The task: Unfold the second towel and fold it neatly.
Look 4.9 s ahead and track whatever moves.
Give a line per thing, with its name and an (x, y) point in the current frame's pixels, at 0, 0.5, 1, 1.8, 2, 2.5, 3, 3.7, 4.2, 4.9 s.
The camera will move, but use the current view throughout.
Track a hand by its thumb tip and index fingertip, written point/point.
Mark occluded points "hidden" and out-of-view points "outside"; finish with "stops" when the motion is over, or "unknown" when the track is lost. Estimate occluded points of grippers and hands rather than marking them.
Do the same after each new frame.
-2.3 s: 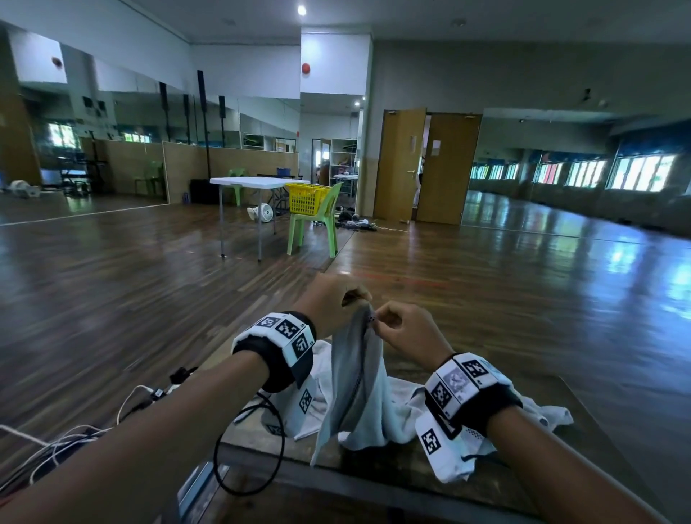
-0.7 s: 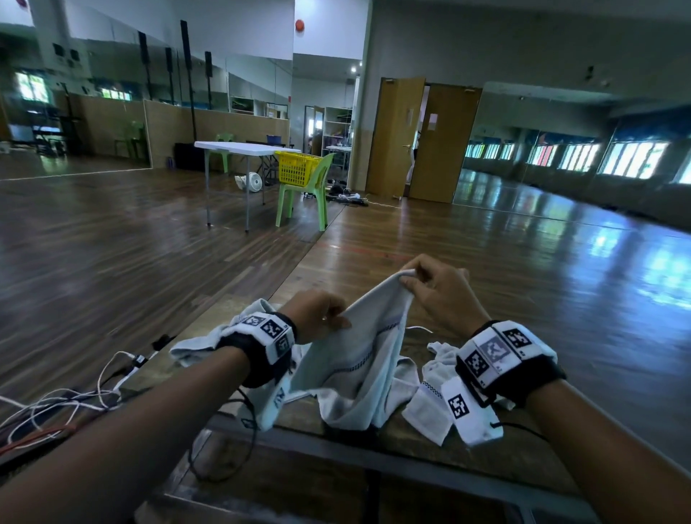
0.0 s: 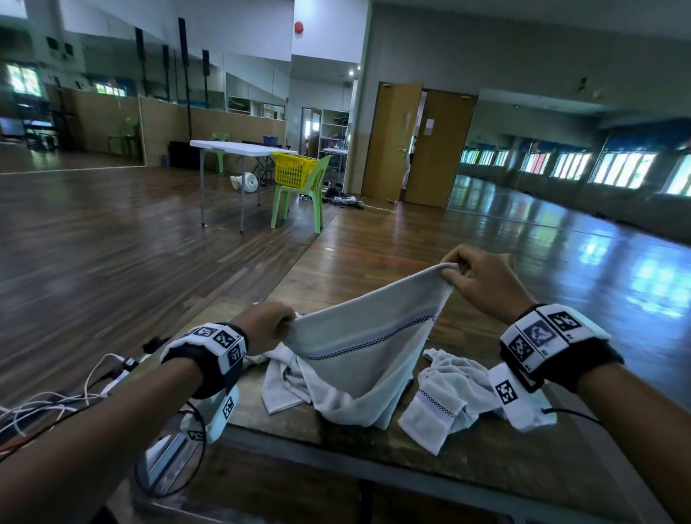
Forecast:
light grey towel with checkered stripe: (365, 351) (376, 293) (403, 233) (387, 239) (382, 212) (386, 234) (359, 357) (344, 432) (346, 435) (344, 425)
left hand: (283, 321)/(289, 322) (284, 232)/(278, 234) (282, 78)/(275, 78) (297, 93)/(293, 95) (301, 16)/(296, 23) (292, 81)/(288, 85) (277, 268)/(272, 270) (286, 367)/(286, 367) (305, 355)/(307, 355) (287, 363)/(288, 361)
right hand: (441, 267)/(444, 272) (493, 225)/(498, 226) (580, 88)/(593, 88) (511, 122)/(514, 120) (532, 66)/(540, 60) (523, 108)/(529, 105) (464, 293)/(466, 292) (427, 393)/(428, 399) (411, 401)/(410, 408) (423, 401)/(422, 411)

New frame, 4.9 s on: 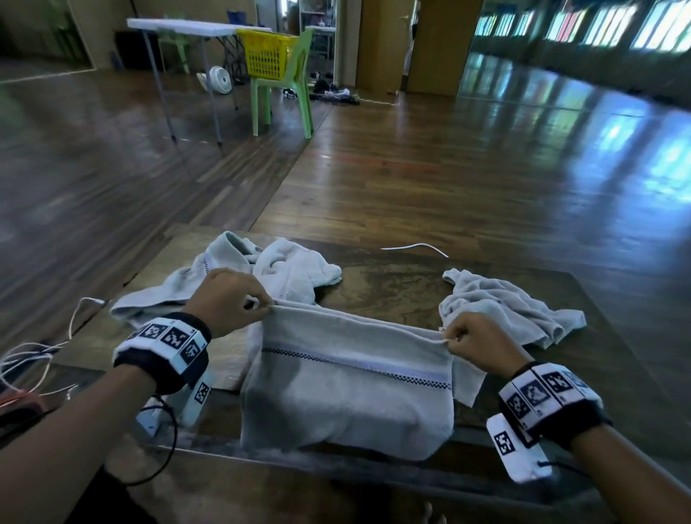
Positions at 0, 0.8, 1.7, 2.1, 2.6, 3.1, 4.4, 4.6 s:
light grey towel with checkered stripe: (351, 384) (366, 390) (390, 240) (375, 382) (365, 373) (361, 354) stops
left hand: (270, 312)/(270, 310) (230, 298)/(244, 287) (240, 158)/(249, 146) (247, 354)/(254, 356) (282, 327)/(286, 327) (281, 300)/(284, 298) (289, 305)/(288, 303) (290, 310)/(287, 306)
right hand: (449, 343)/(452, 360) (520, 328)/(505, 327) (561, 178)/(549, 168) (511, 400)/(506, 403) (448, 348)/(447, 352) (440, 310)/(440, 315) (432, 325)/(429, 334) (434, 326)/(432, 333)

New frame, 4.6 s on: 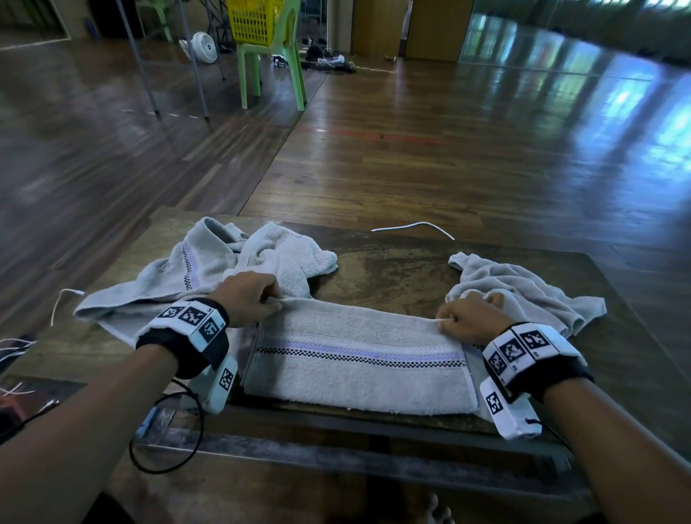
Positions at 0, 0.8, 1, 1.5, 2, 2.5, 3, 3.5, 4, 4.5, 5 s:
light grey towel with checkered stripe: (360, 357) (359, 363) (357, 367) (356, 366) (358, 258) (366, 346) stops
left hand: (280, 307)/(275, 303) (256, 341)/(251, 330) (253, 355)/(250, 344) (247, 334)/(251, 310) (222, 243)/(225, 237) (262, 397)/(263, 378) (269, 385)/(271, 381) (269, 376)/(266, 378) (310, 388)/(309, 386) (317, 375)/(322, 372) (290, 380)/(292, 370)
right hand: (441, 320)/(438, 327) (459, 341)/(455, 340) (465, 350)/(463, 343) (462, 339)/(462, 332) (494, 262)/(496, 255) (478, 382)/(464, 372) (464, 372)/(454, 366) (476, 378)/(470, 372) (426, 384)/(419, 371) (421, 375)/(415, 374) (471, 388)/(459, 379)

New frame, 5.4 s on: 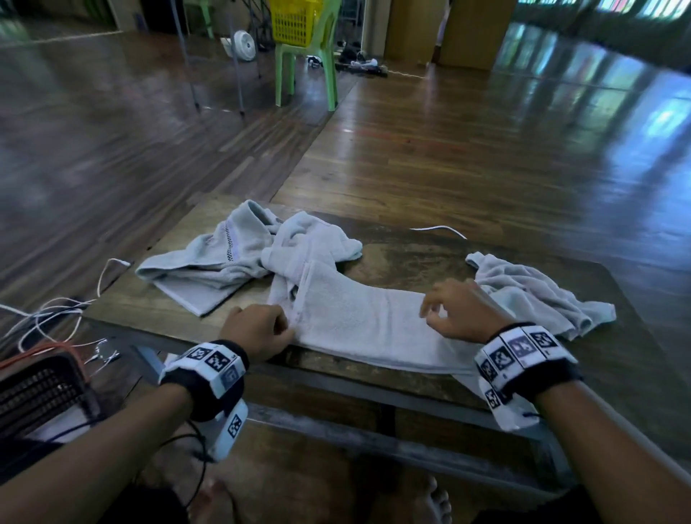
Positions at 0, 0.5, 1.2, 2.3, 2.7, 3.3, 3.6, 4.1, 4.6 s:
light grey towel with checkered stripe: (378, 324) (352, 323) (328, 298) (380, 318) (385, 321) (396, 334) (417, 344) (409, 366) (409, 375)
left hand: (296, 326)/(282, 330) (300, 332)/(283, 340) (269, 270)/(264, 262) (401, 370)/(406, 356) (409, 367)/(409, 354) (373, 324)/(379, 313) (399, 343)/(396, 338) (389, 330)/(395, 324) (371, 329)/(367, 326)
right hand: (428, 313)/(422, 318) (319, 272)/(311, 258) (330, 228)/(325, 221) (422, 295)/(418, 295) (439, 310)/(435, 307) (438, 362)/(407, 370) (468, 348)/(447, 353) (437, 338)/(422, 331) (428, 328)/(424, 309)

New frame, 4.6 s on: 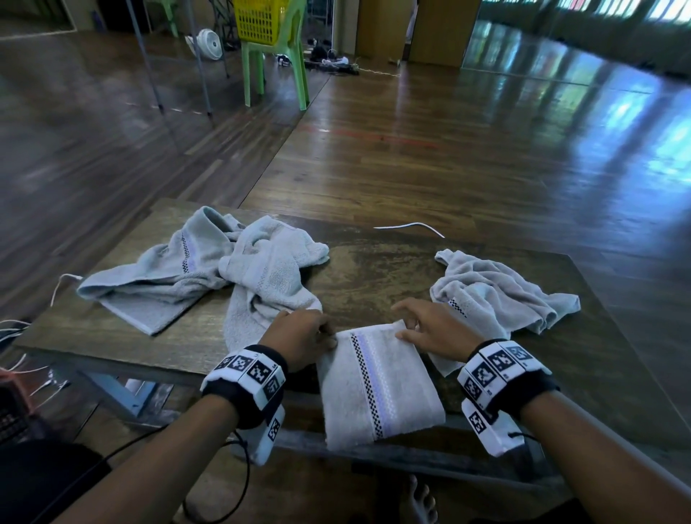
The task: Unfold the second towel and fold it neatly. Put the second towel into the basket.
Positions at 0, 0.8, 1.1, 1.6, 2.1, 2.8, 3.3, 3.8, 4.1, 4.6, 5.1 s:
light grey towel with checkered stripe: (378, 384) (380, 380) (380, 378) (375, 378) (372, 379) (376, 380) (375, 379) (363, 385) (347, 409) (173, 458) hidden
left hand: (337, 338)/(333, 335) (339, 335)/(331, 335) (330, 326)/(327, 325) (319, 323)/(325, 321) (365, 371)/(345, 328) (324, 351)/(314, 338) (329, 364)/(319, 381) (320, 361)/(322, 364) (300, 375)/(304, 374) (117, 371)/(130, 350) outside
right hand: (396, 333)/(391, 313) (402, 321)/(404, 322) (400, 319)/(401, 319) (387, 330)/(386, 325) (380, 363)/(384, 324) (413, 339)/(415, 329) (401, 363)/(416, 377) (401, 367)/(404, 372) (394, 388)/(390, 385) (288, 362)/(282, 359) outside

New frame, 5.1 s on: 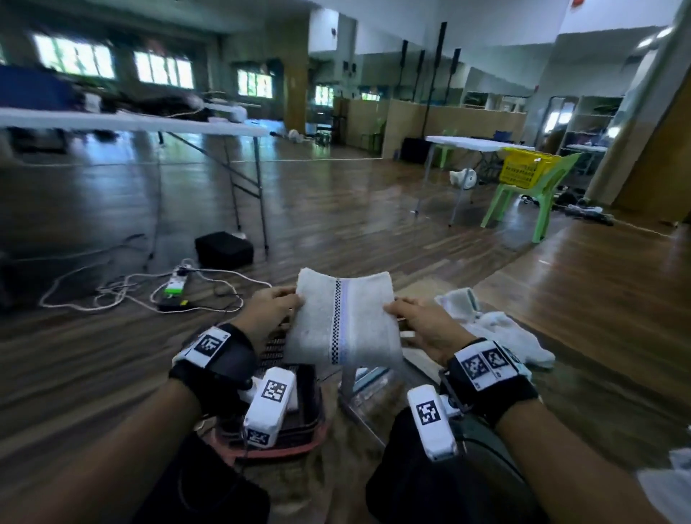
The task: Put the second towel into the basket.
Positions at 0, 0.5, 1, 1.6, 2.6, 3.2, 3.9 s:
light grey towel with checkered stripe: (342, 319) (261, 351) (272, 375) (272, 384) (273, 383) (272, 387) (275, 378)
left hand: (303, 299)/(309, 293) (227, 342)/(226, 334) (248, 373)/(256, 370) (251, 384)/(250, 381) (255, 379)/(247, 371) (266, 383)/(258, 371) (276, 296)/(271, 298)
right hand: (384, 307)/(379, 310) (296, 337)/(294, 337) (290, 363)/(291, 368) (289, 376)/(288, 381) (291, 372)/(296, 367) (279, 381)/(286, 368) (311, 302)/(317, 307)

